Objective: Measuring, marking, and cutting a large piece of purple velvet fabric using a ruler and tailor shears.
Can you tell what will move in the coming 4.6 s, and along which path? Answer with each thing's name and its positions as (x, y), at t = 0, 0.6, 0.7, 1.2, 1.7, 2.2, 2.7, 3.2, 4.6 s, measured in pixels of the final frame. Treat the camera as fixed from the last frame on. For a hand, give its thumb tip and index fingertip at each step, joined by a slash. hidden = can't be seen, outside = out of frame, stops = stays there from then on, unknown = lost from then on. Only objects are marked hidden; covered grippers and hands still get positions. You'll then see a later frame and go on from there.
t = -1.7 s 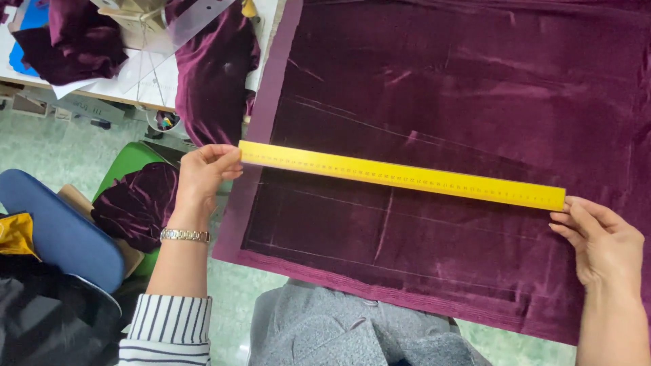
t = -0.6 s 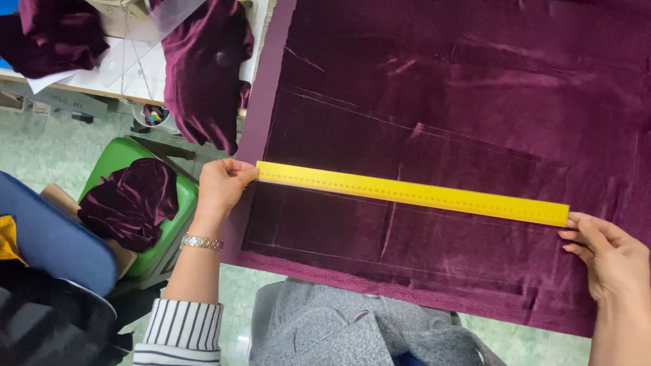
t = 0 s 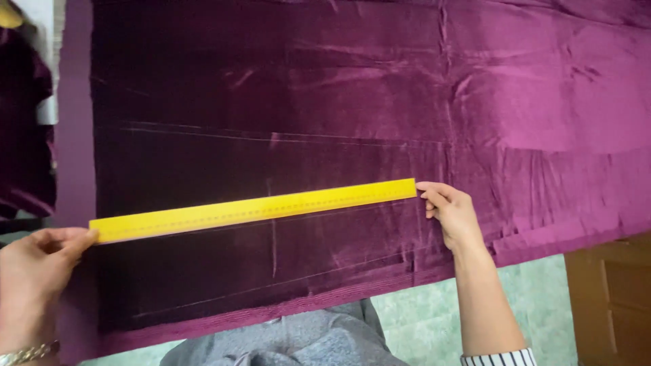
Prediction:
yellow ruler: (259, 208) (256, 210) (255, 211) (257, 211) (278, 211) (285, 210) (287, 210) (285, 210) (266, 212)
left hand: (92, 231)/(86, 235) (90, 229)/(82, 232) (89, 229)/(80, 233) (90, 229)/(81, 234) (98, 235)/(92, 237) (98, 233)/(94, 238) (101, 234)/(97, 239) (102, 234)/(96, 239) (117, 238)/(119, 245)

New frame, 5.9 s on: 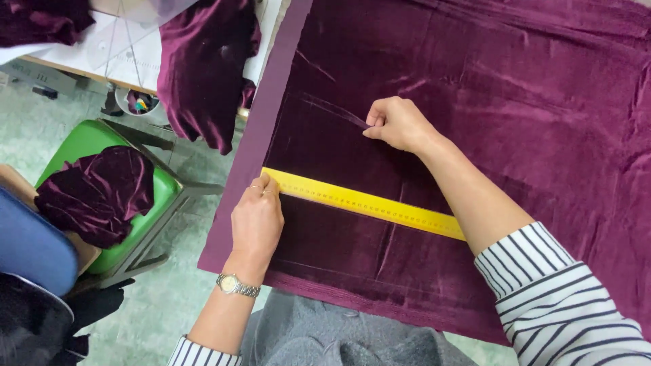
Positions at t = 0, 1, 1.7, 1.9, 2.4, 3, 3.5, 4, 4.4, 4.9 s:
right hand: (370, 137)/(369, 127) (371, 127)/(370, 121) (371, 124)/(373, 120) (375, 131)/(378, 124) (400, 142)/(402, 139) (399, 144)/(402, 139) (424, 161)/(424, 154) (425, 153)/(425, 148) (443, 169)/(445, 160) (448, 156)/(447, 151)

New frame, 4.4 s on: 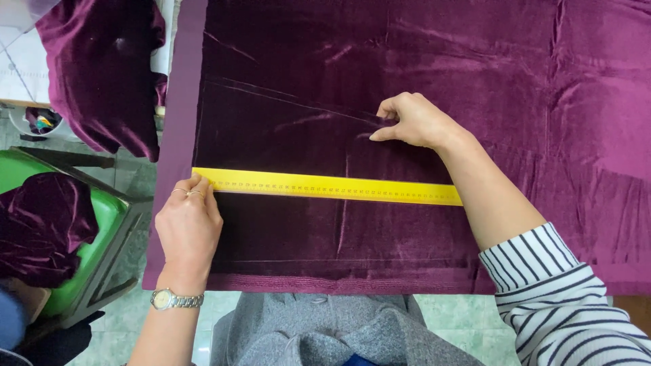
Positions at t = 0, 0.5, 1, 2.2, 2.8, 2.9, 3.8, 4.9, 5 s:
right hand: (378, 139)/(379, 129) (382, 124)/(381, 119) (414, 118)/(414, 110) (397, 134)/(405, 136) (392, 131)/(401, 122) (394, 130)/(400, 124) (394, 133)/(402, 134) (416, 136)/(418, 137) (417, 134)/(419, 135)

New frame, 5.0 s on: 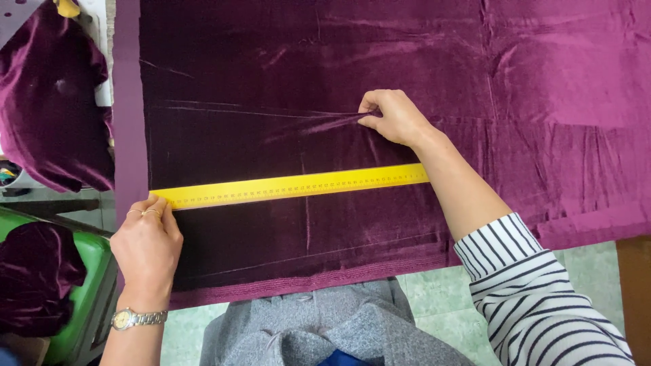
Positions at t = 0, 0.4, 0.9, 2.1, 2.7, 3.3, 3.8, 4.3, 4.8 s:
left hand: (163, 207)/(165, 205) (163, 207)/(166, 209) (262, 229)/(267, 228) (299, 236)/(305, 213) (204, 110)/(199, 99) (212, 112)/(207, 105) (228, 114)/(224, 96) (230, 144)/(213, 102) (195, 128)/(165, 95)
right hand: (360, 121)/(362, 122) (374, 115)/(372, 107) (379, 223)/(365, 223) (375, 204)/(364, 203) (359, 143)/(346, 139) (345, 140)/(337, 133) (318, 151)/(313, 123) (305, 160)/(298, 128) (336, 152)/(335, 118)

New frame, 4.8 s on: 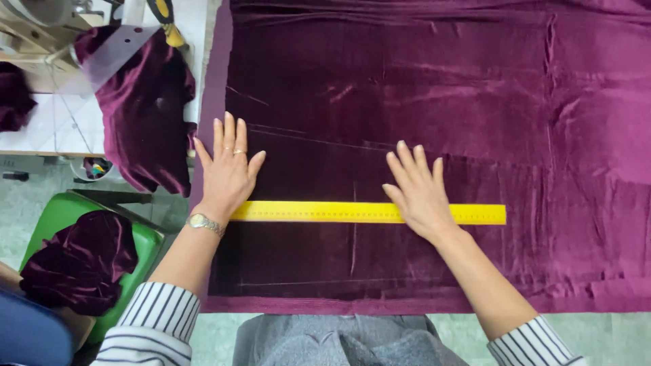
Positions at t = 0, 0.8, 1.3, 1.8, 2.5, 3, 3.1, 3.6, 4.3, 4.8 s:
yellow ruler: (361, 212) (363, 211) (374, 213) (383, 219) outside outside outside outside outside outside
left hand: (263, 152)/(242, 121) (316, 234)/(301, 191) (351, 226)/(349, 202) (358, 223)/(356, 217) (645, 306)/(631, 303) outside outside outside outside outside
right hand: (387, 186)/(389, 155) (487, 223)/(503, 194) (563, 237)/(576, 211) (640, 228)/(649, 200) outside outside outside outside outside outside

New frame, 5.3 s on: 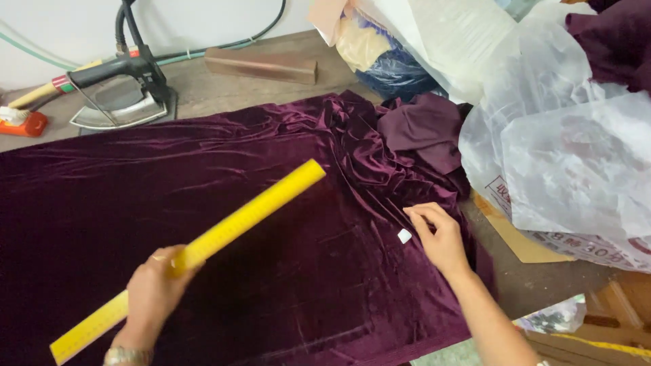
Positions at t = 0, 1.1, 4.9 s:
yellow ruler: (191, 257) (235, 207) (235, 207)
left hand: (198, 267)/(183, 250) (320, 277)/(304, 246) outside
right hand: (413, 214)/(404, 210) (354, 253)/(349, 224) (423, 238)/(419, 255)

